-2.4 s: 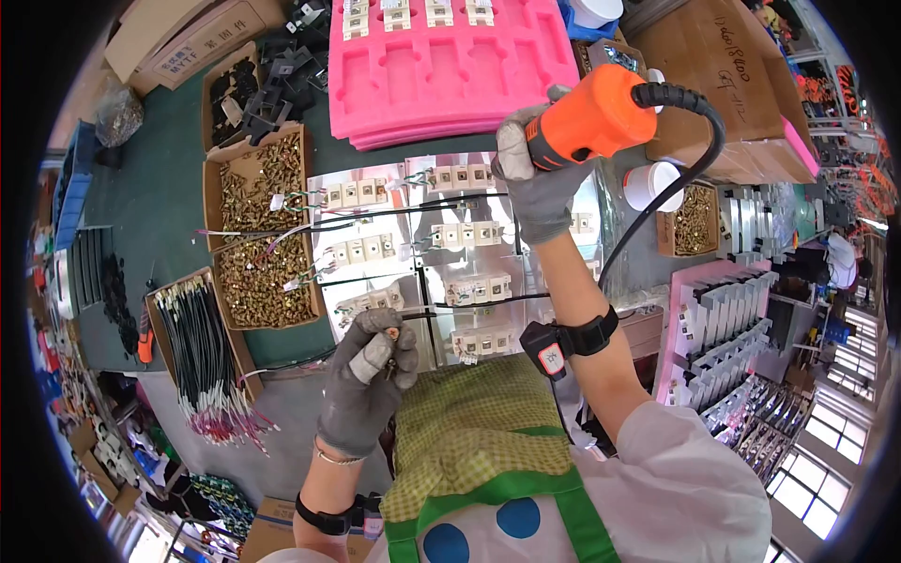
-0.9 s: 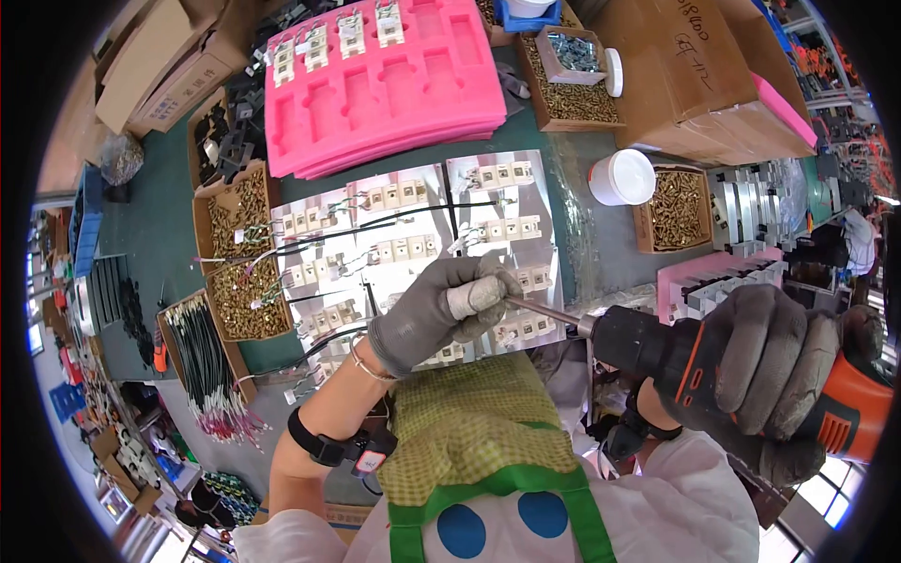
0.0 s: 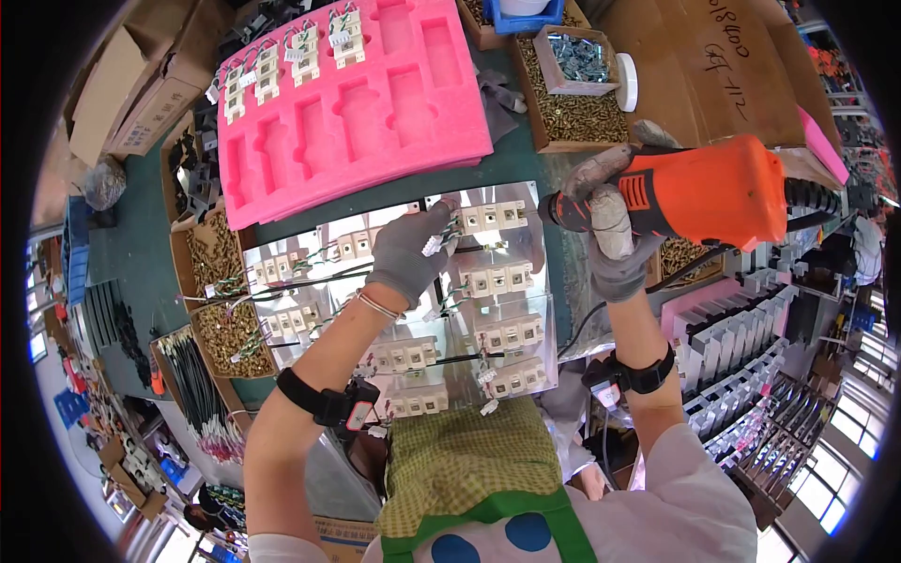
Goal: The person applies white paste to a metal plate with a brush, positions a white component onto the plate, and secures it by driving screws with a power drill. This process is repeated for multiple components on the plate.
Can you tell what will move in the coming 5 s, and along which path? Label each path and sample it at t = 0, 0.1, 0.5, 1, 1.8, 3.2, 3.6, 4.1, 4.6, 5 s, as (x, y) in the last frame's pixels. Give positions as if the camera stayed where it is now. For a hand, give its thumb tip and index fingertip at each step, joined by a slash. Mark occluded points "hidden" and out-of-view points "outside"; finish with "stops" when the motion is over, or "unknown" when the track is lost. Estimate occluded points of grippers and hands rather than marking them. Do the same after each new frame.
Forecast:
orange and black power drill: (676, 197) (671, 189) (660, 178) (656, 177) (666, 399) (662, 450) (675, 410) (654, 417) (646, 301) (553, 191)
small brass screw: hidden hidden hidden hidden (383, 306) (427, 314) (435, 292) (437, 292) (422, 251) hidden
left hand: (449, 242)/(451, 206) (448, 240)/(450, 206) (447, 245)/(450, 209) (456, 241)/(455, 211) (368, 274)/(408, 268) (415, 283)/(444, 302) (419, 271)/(456, 280) (414, 286)/(445, 277) (414, 272)/(422, 279) (457, 248)/(436, 202)
right hand: (596, 189)/(623, 135) (592, 187)/(610, 136) (582, 184)/(580, 148) (550, 189)/(581, 156) (728, 518)/(761, 340) (686, 554)/(733, 428) (695, 535)/(714, 435) (699, 541)/(792, 413) (686, 371)/(688, 237) (473, 217)/(520, 96)

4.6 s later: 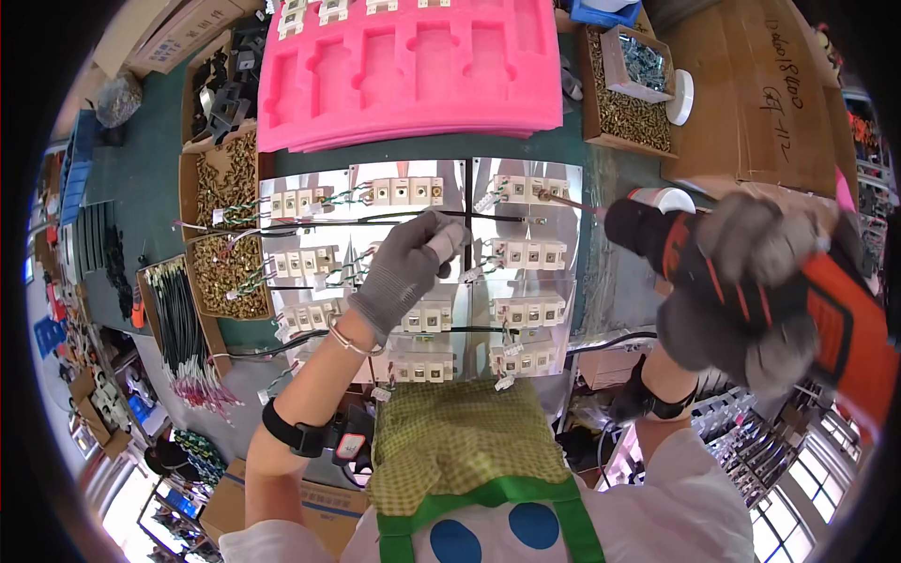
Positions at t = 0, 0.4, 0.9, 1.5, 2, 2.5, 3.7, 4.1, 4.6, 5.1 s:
orange and black power drill: (753, 281) (680, 171) (640, 173) (647, 178) (728, 245) (731, 226) (720, 218) (715, 206) (711, 185) (688, 503)
small brass screw: hidden hidden hidden hidden hidden hidden (442, 305) (443, 320) (447, 328) (483, 356)
left hand: (466, 227)/(467, 237) (503, 215)/(488, 164) (509, 210)/(497, 170) (402, 266)/(427, 245) (395, 296)/(409, 280) (424, 291)/(438, 279) (431, 309)/(442, 293) (431, 323)/(444, 309) (438, 329)/(449, 312) (462, 356)/(486, 342)
right hand: (775, 344)/(792, 236) (601, 174)/(653, 81) (539, 166)/(580, 106) (637, 163)/(609, 114) (646, 203)/(643, 153) (688, 203)/(725, 163) (689, 191)/(704, 159) (659, 183)/(676, 161) (641, 164)/(657, 158) (730, 534)/(751, 506)

